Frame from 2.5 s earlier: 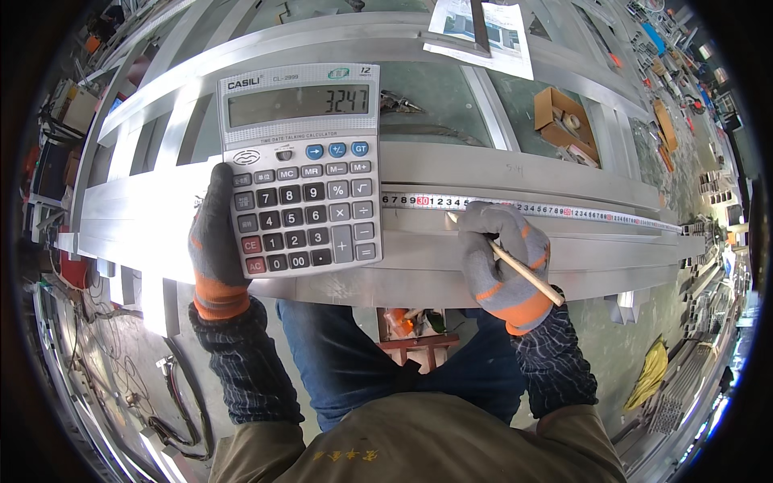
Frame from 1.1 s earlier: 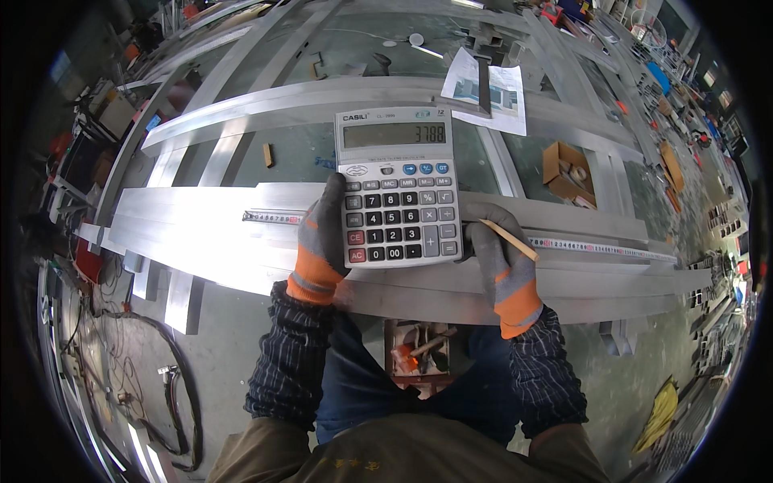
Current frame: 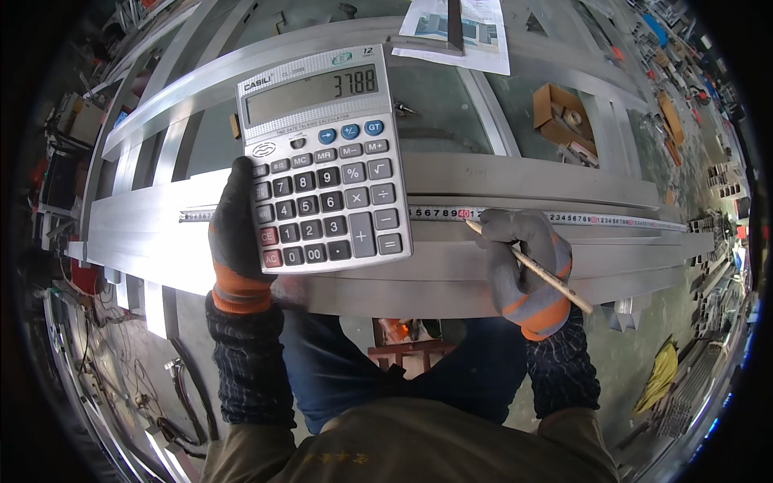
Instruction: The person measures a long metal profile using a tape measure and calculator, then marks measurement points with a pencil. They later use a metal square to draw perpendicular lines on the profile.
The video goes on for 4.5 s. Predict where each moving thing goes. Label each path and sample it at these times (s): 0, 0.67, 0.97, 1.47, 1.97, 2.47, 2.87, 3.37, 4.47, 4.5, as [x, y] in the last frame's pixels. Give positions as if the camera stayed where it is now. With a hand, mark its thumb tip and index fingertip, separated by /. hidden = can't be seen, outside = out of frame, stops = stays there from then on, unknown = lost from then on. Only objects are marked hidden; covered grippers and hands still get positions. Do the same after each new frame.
wooden pencil: [529, 264] [508, 277] [505, 276] [508, 272] [531, 263] [471, 247] [478, 237] [558, 236] [555, 267] [555, 268]
left hand: [254, 188]/[252, 157] [247, 190]/[257, 156] [268, 195]/[250, 159] [270, 193]/[254, 155] [270, 195]/[257, 156] [290, 196]/[266, 151] [279, 187]/[285, 158] [278, 196]/[260, 158] [235, 170]/[271, 164] [235, 170]/[272, 164]
right hand: [492, 251]/[494, 231] [476, 258]/[473, 244] [465, 262]/[466, 242] [458, 263]/[469, 241] [480, 230]/[475, 210] [413, 242]/[450, 196] [431, 230]/[456, 191] [525, 216]/[509, 202] [520, 259]/[525, 235] [520, 260]/[524, 235]

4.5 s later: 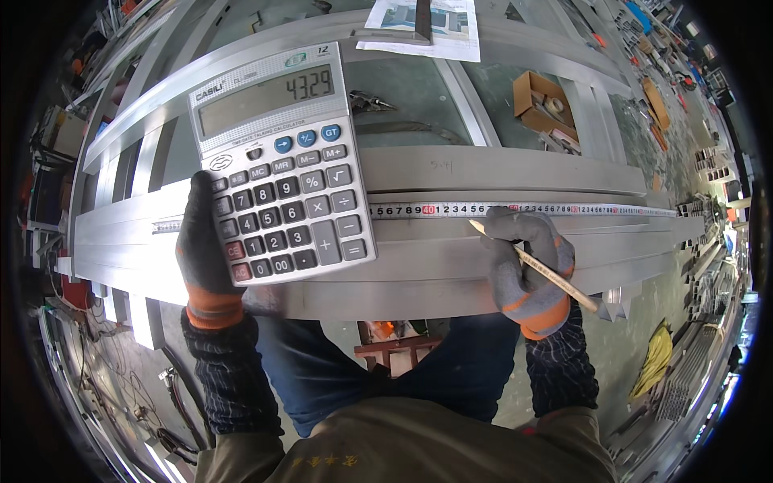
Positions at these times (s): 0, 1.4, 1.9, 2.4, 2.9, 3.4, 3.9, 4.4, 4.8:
silver desktop calculator: [283, 168] [278, 167] [278, 168] [277, 168] [283, 166] [291, 155] [304, 149] [290, 161] [282, 158]
wooden pencil: [534, 264] [523, 266] [520, 267] [524, 266] [548, 243] [444, 269] [425, 246] [561, 270] [592, 266]
left hand: [198, 180]/[235, 170] [194, 184]/[232, 167] [194, 185]/[231, 169] [194, 182]/[233, 169] [197, 180]/[235, 165] [228, 178]/[249, 160] [264, 188]/[247, 153] [232, 192]/[252, 166] [234, 199]/[227, 163]
right hand: [496, 257]/[499, 231] [483, 254]/[491, 231] [466, 263]/[483, 230] [483, 253]/[487, 232] [519, 221]/[508, 204] [387, 258]/[410, 207] [376, 240]/[400, 204] [537, 245]/[511, 225] [569, 246]/[566, 226]

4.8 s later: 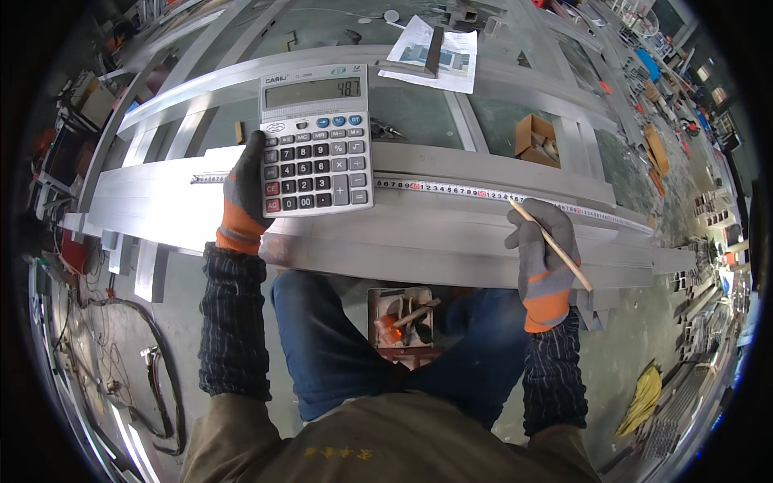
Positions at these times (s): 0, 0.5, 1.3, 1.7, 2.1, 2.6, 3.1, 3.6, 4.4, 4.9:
silver desktop calculator: [315, 141] [302, 150] [305, 150] [302, 152] [301, 152] [295, 152] [295, 152] [305, 152] [324, 142] [312, 143]
wooden pencil: [552, 242] [510, 235] [519, 232] [525, 234] [526, 234] [523, 234] [524, 235] [538, 217] [409, 191] [566, 260]
left hand: [274, 163]/[273, 138] [249, 170]/[257, 143] [256, 173]/[251, 140] [236, 156]/[259, 144] [238, 151]/[262, 145] [238, 163]/[250, 145] [241, 168]/[245, 145] [250, 174]/[244, 145] [294, 175]/[273, 137] [247, 155]/[255, 140]
right hand: [531, 223]/[528, 208] [486, 225]/[486, 205] [490, 227]/[489, 207] [496, 224]/[494, 208] [498, 227]/[495, 210] [491, 226]/[491, 207] [490, 226]/[492, 210] [513, 200]/[508, 180] [380, 196]/[393, 163] [552, 243]/[533, 224]

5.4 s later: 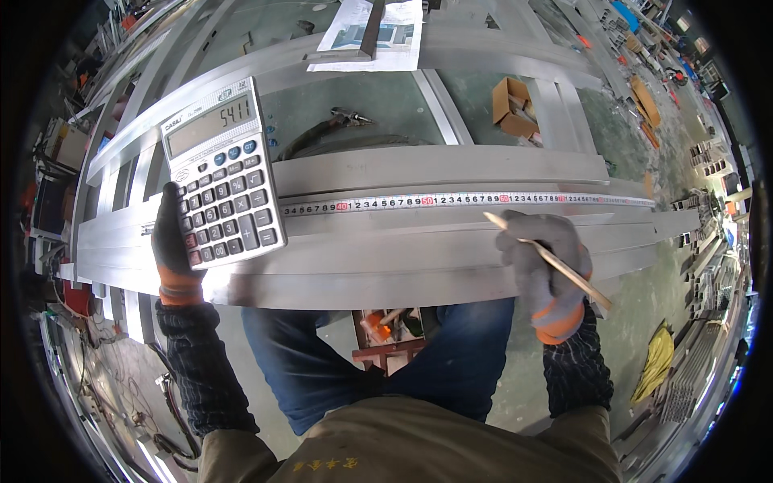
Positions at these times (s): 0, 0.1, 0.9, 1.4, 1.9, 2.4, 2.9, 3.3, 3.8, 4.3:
silver desktop calculator: [223, 176] [222, 175] [219, 181] [217, 179] [218, 178] [220, 178] [276, 146] [406, 122] stops
wooden pencil: [548, 257] [527, 251] [531, 242] [526, 246] [522, 246] [535, 238] [533, 220] [527, 224] stops
left hand: [185, 213]/[173, 186] [189, 212]/[175, 185] [167, 212]/[174, 185] [169, 210]/[170, 189] [163, 205]/[179, 183] [169, 206]/[179, 183] [220, 190]/[212, 153] [325, 125]/[367, 123] [325, 135]/[358, 122] [349, 147]/[340, 105]
right hand: [532, 241]/[522, 229] [495, 241]/[493, 227] [503, 221]/[496, 218] [494, 241]/[489, 219] [491, 239]/[486, 219] [500, 227]/[494, 213] [500, 192]/[490, 176] [489, 195]/[478, 187] [481, 196]/[474, 198] [482, 198]/[475, 198]

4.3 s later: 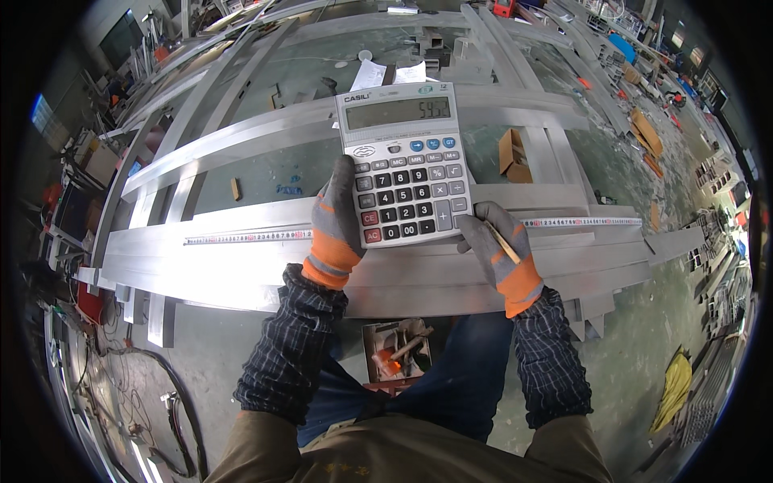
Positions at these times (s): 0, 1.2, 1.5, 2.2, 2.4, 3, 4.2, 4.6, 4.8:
silver desktop calculator: [403, 167] [379, 202] [375, 203] [376, 203] [376, 201] [375, 202] [391, 194] [384, 196] [382, 196]
wooden pencil: [502, 242] [543, 244] [537, 258] [528, 260] [527, 260] [546, 258] [568, 275] [586, 269] [580, 269]
left hand: [365, 182]/[359, 152] [329, 210]/[325, 190] [320, 202]/[328, 189] [316, 200]/[334, 190] [319, 203]/[332, 189] [340, 222]/[318, 187] [345, 200]/[356, 191] [340, 201]/[346, 189] [330, 197]/[347, 193]
right hand: [465, 220]/[463, 224] [528, 234]/[518, 228] [509, 260]/[509, 240] [500, 255]/[499, 239] [497, 253]/[502, 235] [523, 246]/[524, 236] [559, 259]/[542, 240] [569, 258]/[557, 257] [564, 262]/[552, 264]

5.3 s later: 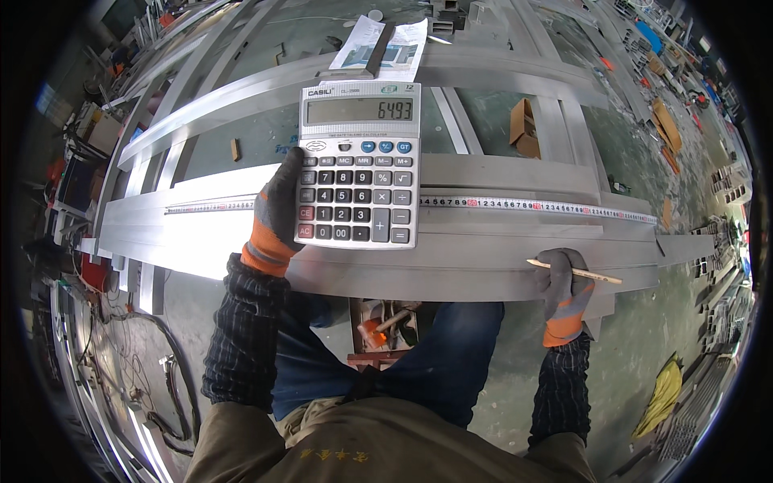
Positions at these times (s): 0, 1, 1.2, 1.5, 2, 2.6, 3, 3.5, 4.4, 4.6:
silver desktop calculator: [359, 164] [358, 166] [358, 166] [358, 167] [355, 169] [347, 170] [345, 171] [340, 173] stops
wooden pencil: [575, 272] [575, 274] [577, 274] [583, 279] [593, 258] [555, 258] stops
left hand: [292, 156]/[321, 162] [294, 161]/[322, 165] [298, 174]/[318, 163] [291, 162]/[322, 164] [294, 170]/[303, 157] [285, 168]/[304, 157] [277, 167]/[306, 160] [280, 174]/[298, 163] [276, 165]/[305, 160] [281, 180]/[287, 161]
right hand: [558, 256]/[546, 256] [561, 257]/[545, 260] [562, 257]/[548, 256] [573, 263]/[570, 242] [579, 241]/[577, 220] [527, 246]/[531, 231] [531, 246]/[531, 227] [515, 249]/[522, 222] [526, 245]/[525, 225] [531, 243]/[527, 226]

